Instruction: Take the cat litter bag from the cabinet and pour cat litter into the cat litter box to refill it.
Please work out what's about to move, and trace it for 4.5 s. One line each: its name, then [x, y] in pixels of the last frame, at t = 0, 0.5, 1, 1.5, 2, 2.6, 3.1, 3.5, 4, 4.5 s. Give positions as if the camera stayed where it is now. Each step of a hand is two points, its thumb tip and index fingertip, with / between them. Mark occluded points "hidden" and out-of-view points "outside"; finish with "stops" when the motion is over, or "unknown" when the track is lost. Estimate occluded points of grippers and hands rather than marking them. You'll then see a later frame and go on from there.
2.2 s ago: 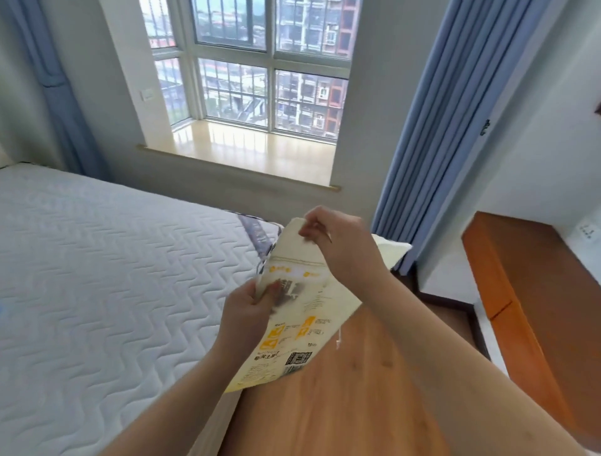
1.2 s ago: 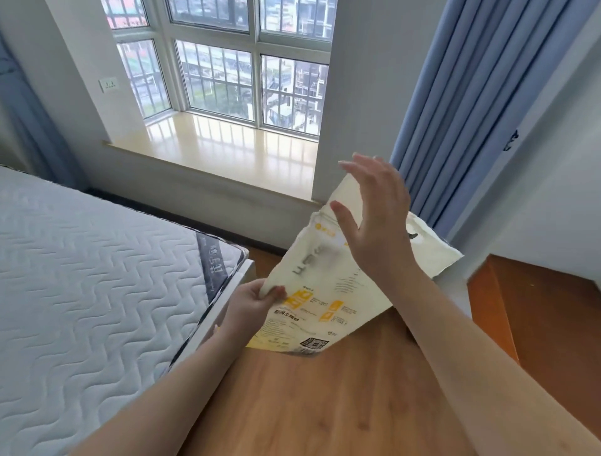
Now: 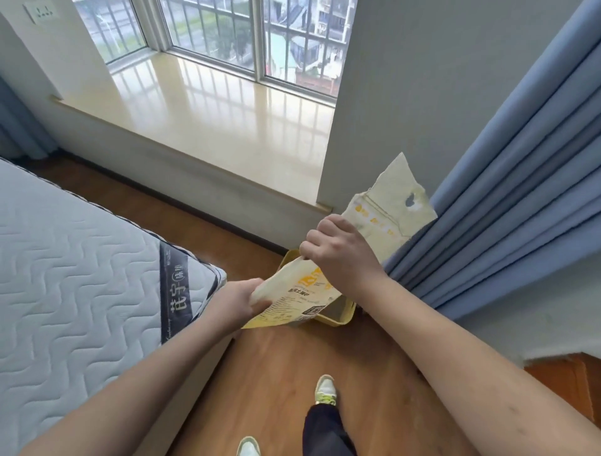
white and yellow cat litter bag: [329, 270] [316, 249] [297, 271] [292, 281] [289, 294] [296, 298] [292, 301] [292, 295] [292, 291] [293, 297]
left hand: [272, 299]/[270, 293] [259, 289]/[255, 286] [250, 296]/[245, 295] [255, 291]/[249, 294] [255, 293]/[250, 297] [264, 292]/[261, 293] [268, 291]/[266, 291] [267, 289]/[264, 289] [268, 301]/[263, 293] [261, 292]/[259, 291]
right hand: [325, 243]/[316, 255] [315, 237]/[307, 245] [294, 256]/[292, 259] [300, 258]/[300, 259] [303, 272]/[303, 272] [305, 278]/[305, 277] [301, 281]/[301, 279] [300, 278]/[296, 280] [297, 275]/[294, 278] [304, 277]/[302, 278]

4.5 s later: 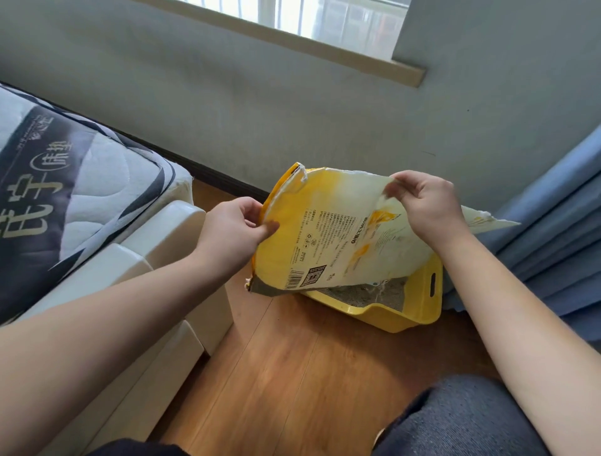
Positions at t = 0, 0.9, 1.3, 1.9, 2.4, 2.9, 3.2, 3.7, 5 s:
white and yellow cat litter bag: [362, 233] [352, 230] [346, 229] [351, 224] [361, 208] [361, 202] [353, 210] [351, 205] [368, 216]
left hand: [279, 218]/[273, 217] [283, 212]/[273, 205] [280, 206]/[271, 200] [283, 199]/[273, 192] [295, 168]/[285, 161] [302, 172]/[296, 163] [298, 165]/[290, 158] [302, 165]/[292, 157] [310, 176]/[300, 167]
right hand: [389, 182]/[381, 189] [384, 191]/[385, 189] [382, 193]/[383, 192] [386, 185]/[386, 184] [399, 164]/[397, 165] [399, 168]/[400, 171] [392, 174]/[390, 176] [393, 172]/[391, 175] [409, 175]/[408, 177]

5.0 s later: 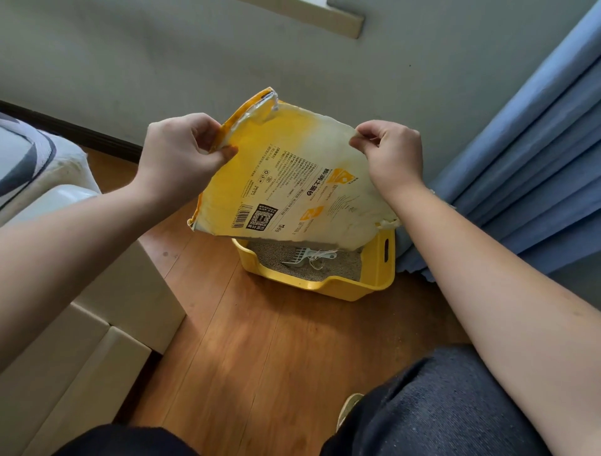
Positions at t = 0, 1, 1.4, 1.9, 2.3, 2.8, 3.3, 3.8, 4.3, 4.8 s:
white and yellow cat litter bag: [312, 186] [316, 199] [313, 195] [320, 203] [312, 221] [297, 236] [305, 233] [313, 237] [339, 219] [323, 206]
left hand: [238, 144]/[227, 134] [243, 149]/[233, 139] [249, 160]/[237, 150] [247, 169]/[237, 159] [266, 191]/[264, 161] [263, 184]/[264, 189] [264, 217]/[258, 210] [329, 177]/[319, 194] [346, 158]/[341, 182] [314, 148]/[307, 165]
right hand: [352, 137]/[351, 140] [359, 154]/[357, 156] [355, 147]/[353, 149] [342, 152]/[341, 151] [303, 172]/[299, 167] [325, 211]/[325, 199] [342, 168]/[337, 175] [350, 156]/[339, 156] [402, 208]/[410, 193] [407, 181]/[388, 177]

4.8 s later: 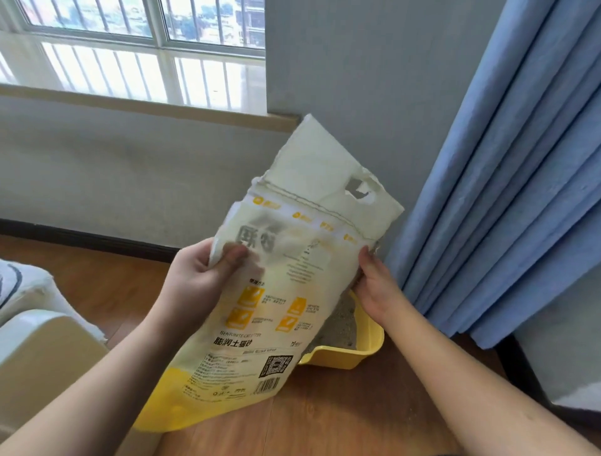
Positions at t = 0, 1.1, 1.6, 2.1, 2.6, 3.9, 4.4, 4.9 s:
white and yellow cat litter bag: [277, 287] [259, 268] [249, 230] outside hidden hidden hidden hidden
left hand: [246, 244]/[247, 257] [201, 254]/[208, 258] [194, 238]/[195, 247] outside unknown
right hand: [359, 246]/[345, 243] [350, 219]/[343, 215] [328, 164]/[329, 169] outside unknown

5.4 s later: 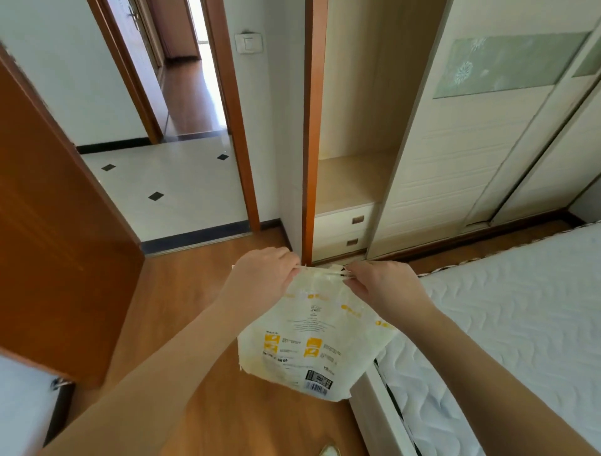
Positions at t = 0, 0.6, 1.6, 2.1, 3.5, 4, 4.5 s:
white and yellow cat litter bag: [312, 334] [299, 187] [347, 116] [374, 102] [345, 112] stops
left hand: [297, 268]/[295, 271] [303, 176]/[303, 180] [351, 133]/[348, 130] [361, 126]/[364, 120] [348, 136]/[343, 128] [350, 136]/[344, 128] [350, 140]/[348, 131]
right hand: [350, 285]/[358, 284] [329, 187]/[335, 188] [376, 142]/[378, 140] [384, 128]/[386, 128] [360, 120]/[354, 120] [353, 127]/[357, 124] [352, 134]/[356, 131]

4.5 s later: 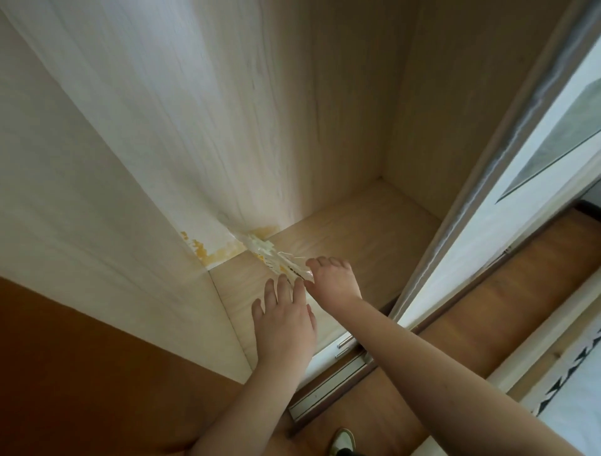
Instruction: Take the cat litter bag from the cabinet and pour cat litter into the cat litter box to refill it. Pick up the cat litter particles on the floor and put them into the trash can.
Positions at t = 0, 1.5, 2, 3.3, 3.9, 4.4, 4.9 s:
white and yellow cat litter bag: [274, 259] outside hidden hidden hidden hidden hidden
left hand: [302, 321]/[294, 294] outside unknown
right hand: [304, 280]/[309, 264] outside unknown

